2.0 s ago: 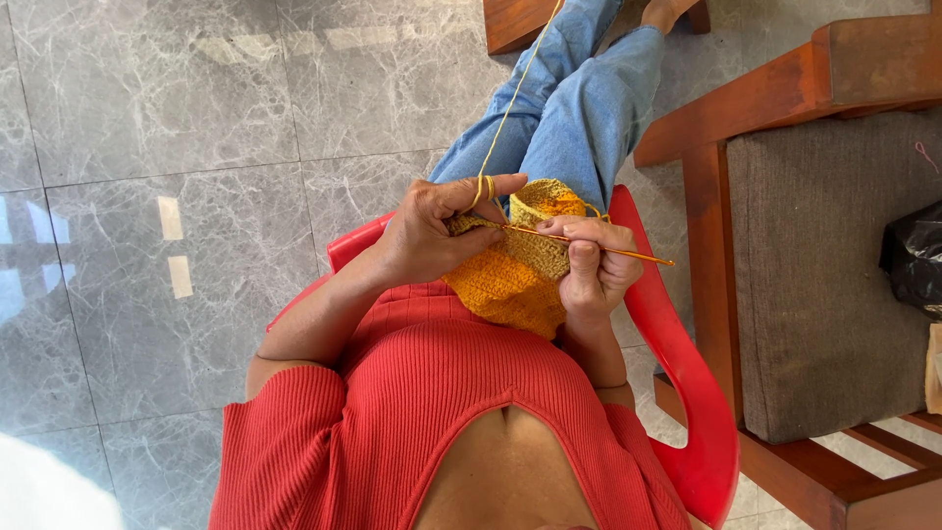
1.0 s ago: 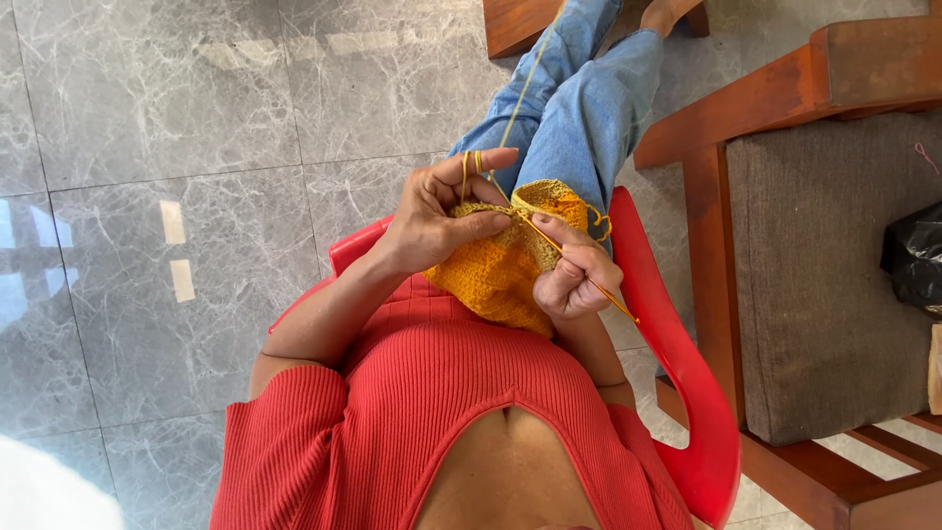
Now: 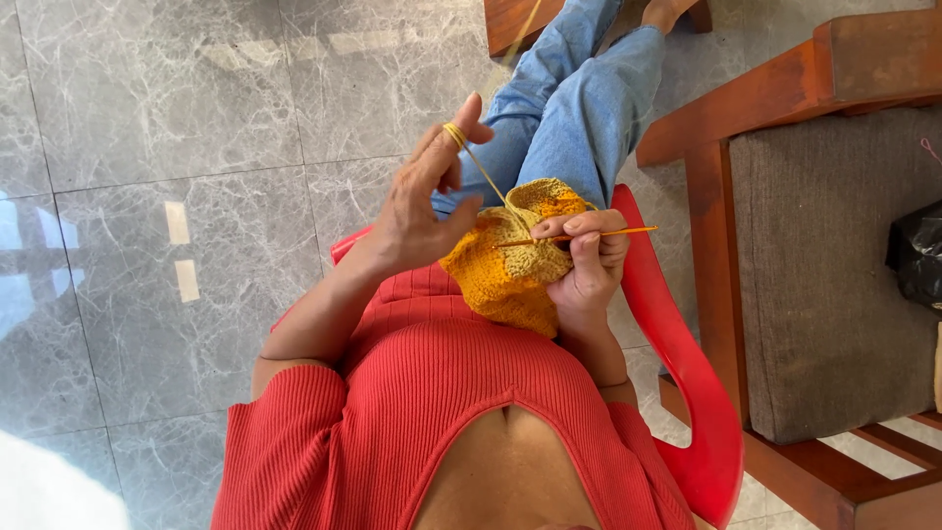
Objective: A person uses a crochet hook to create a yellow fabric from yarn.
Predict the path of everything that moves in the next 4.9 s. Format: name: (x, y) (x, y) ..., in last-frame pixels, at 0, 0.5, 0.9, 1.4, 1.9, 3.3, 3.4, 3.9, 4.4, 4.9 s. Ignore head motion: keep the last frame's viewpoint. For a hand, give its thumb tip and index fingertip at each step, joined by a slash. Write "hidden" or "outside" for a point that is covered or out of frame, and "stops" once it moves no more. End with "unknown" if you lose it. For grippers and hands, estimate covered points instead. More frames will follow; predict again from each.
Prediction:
orange crochet hook: (577, 237) (576, 262) (586, 257) (559, 250) (577, 264) (538, 235) (544, 235) (549, 268) (562, 281) (555, 274)
yellow yarn strand: (468, 150) (468, 176) (542, 117) (527, 120) (512, 118) (530, 118) (513, 117) (521, 117) (474, 151) (525, 123)
left hand: (489, 202)/(478, 111) (492, 205)/(486, 206) (501, 293)/(530, 167) (520, 242)/(512, 148) (510, 225)/(516, 168) (517, 213)/(502, 152) (519, 219)/(499, 155) (509, 182)/(508, 197) (492, 177)/(496, 149) (495, 266)/(508, 139)
right hand: (596, 233)/(577, 230) (593, 256)/(573, 255) (589, 263)/(572, 251) (542, 250)/(539, 239) (579, 263)/(573, 248) (530, 238)/(529, 227) (535, 236)/(534, 223) (543, 268)/(543, 257) (549, 288)/(548, 270) (547, 283)/(545, 269)

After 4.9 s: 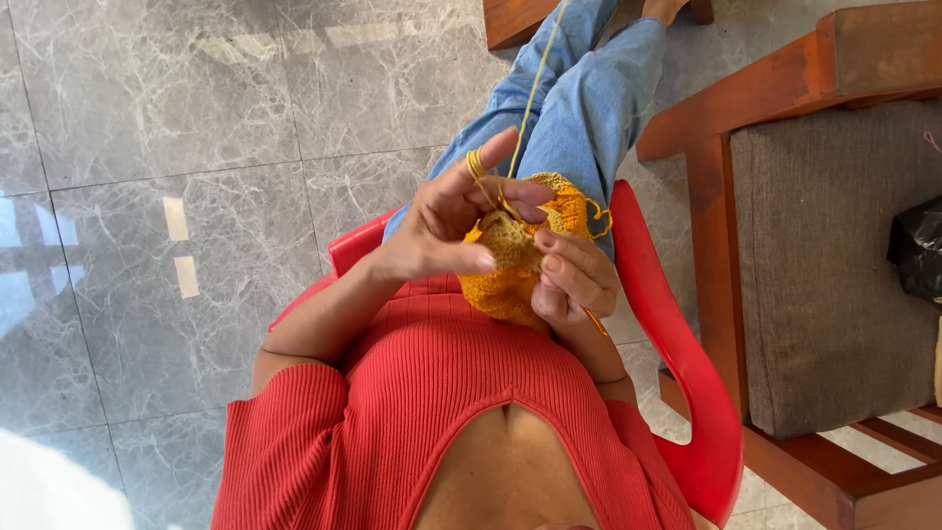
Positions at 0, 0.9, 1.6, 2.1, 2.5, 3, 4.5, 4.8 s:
orange crochet hook: (556, 271) (564, 266) (565, 265) (581, 250) (584, 241) (576, 260) (583, 244) (555, 238)
left hand: (495, 264)/(508, 135) (509, 230)/(508, 145) (482, 217)/(505, 173) (481, 225)/(501, 189) (486, 231)/(478, 203) (487, 224)/(466, 196) (513, 249)/(515, 142) (521, 244)/(526, 154)
right hand: (548, 280)/(546, 266) (554, 270)/(556, 250) (565, 276)/(560, 255) (589, 254)/(573, 239) (594, 244)/(579, 233) (577, 268)/(565, 251) (586, 240)/(574, 228) (551, 238)/(544, 224)

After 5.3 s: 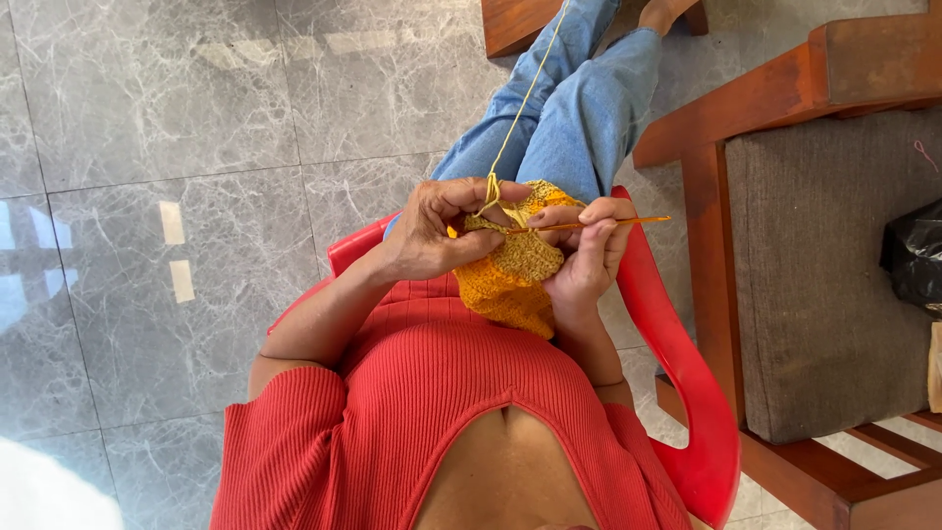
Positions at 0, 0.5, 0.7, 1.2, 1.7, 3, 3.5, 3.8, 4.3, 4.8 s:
orange crochet hook: (583, 225) (592, 233) (593, 232) (586, 261) (540, 243) (576, 239) (583, 254) (539, 247) (576, 260) (582, 230)
yellow yarn strand: (517, 118) (506, 120) (504, 120) (505, 120) (529, 118) (460, 124) (526, 119) (530, 117) (514, 118) (542, 118)
left hand: (505, 238)/(524, 192) (496, 227)/(524, 203) (493, 229)/(524, 207) (499, 220)/(528, 207) (514, 217)/(506, 144) (490, 178)/(496, 160) (523, 247)/(513, 142) (526, 240)/(512, 145) (512, 220)/(510, 158) (503, 236)/(515, 188)
right hand: (616, 224)/(596, 219) (617, 233)/(598, 226) (615, 231)/(596, 226) (572, 249)/(560, 243) (530, 242)/(531, 228) (601, 231)/(583, 230) (579, 255)/(571, 242) (531, 247)/(529, 238) (580, 257)/(571, 244) (610, 232)/(588, 228)

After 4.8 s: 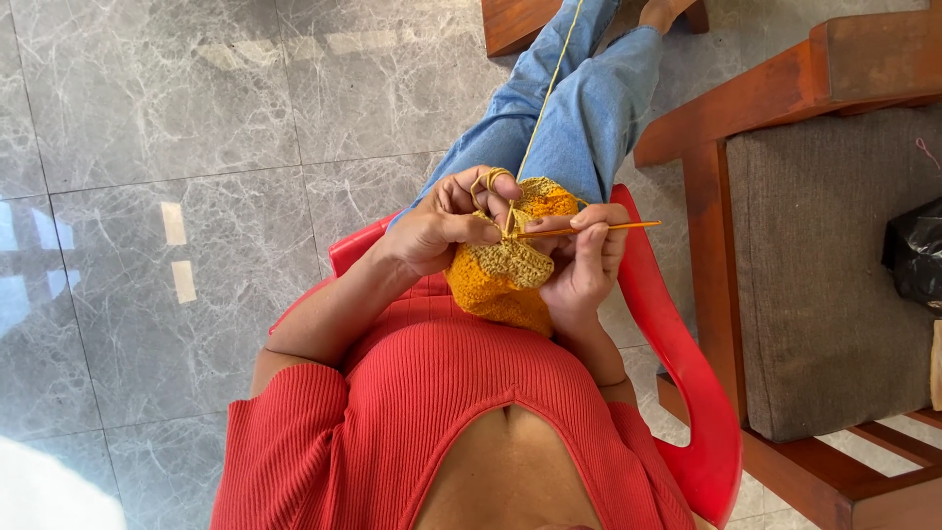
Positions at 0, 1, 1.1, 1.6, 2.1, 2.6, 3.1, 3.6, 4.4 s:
orange crochet hook: (580, 230) (562, 254) (571, 252) (591, 258) (576, 279) (575, 280) (569, 293) (599, 272) (573, 272)
yellow yarn strand: (539, 118) (510, 130) (514, 118) (515, 118) (512, 121) (506, 121) (511, 120) (487, 120) (521, 119)
left hand: (500, 236)/(513, 189) (512, 260)/(485, 115) (509, 260)/(480, 114) (507, 260)/(478, 110) (508, 256)/(482, 109) (510, 250)/(493, 114) (495, 251)/(491, 119) (485, 204)/(485, 217) (515, 247)/(480, 131)
right hand: (608, 231)/(586, 227) (559, 259)/(545, 243) (573, 257)/(553, 239) (606, 267)/(586, 252) (574, 293)/(565, 269) (574, 299)/(570, 271) (561, 308)/(560, 281) (613, 286)/(593, 268) (562, 285)/(558, 264)

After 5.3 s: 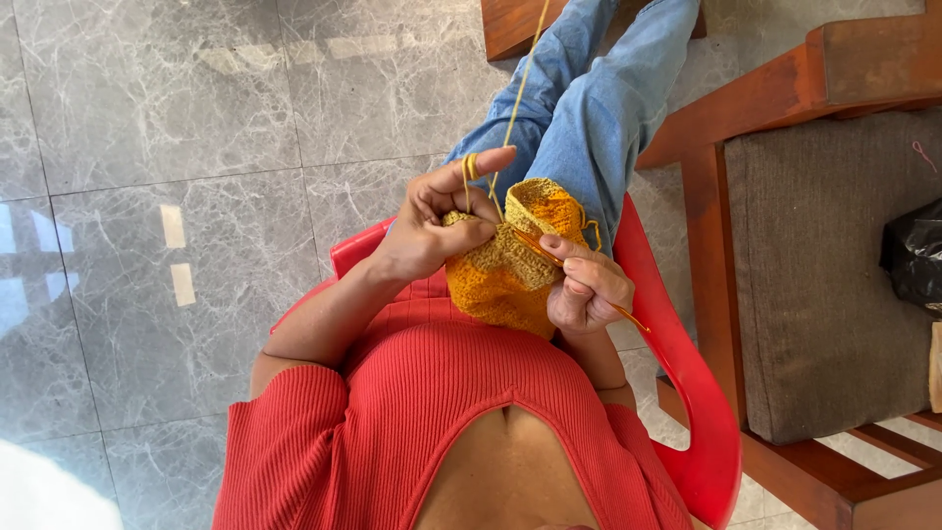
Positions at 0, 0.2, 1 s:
left hand: (492, 231)/(501, 156) (504, 248)/(520, 157) (486, 257)/(524, 185)
right hand: (574, 286)/(569, 264) (571, 294)/(567, 271) (594, 274)/(576, 262)

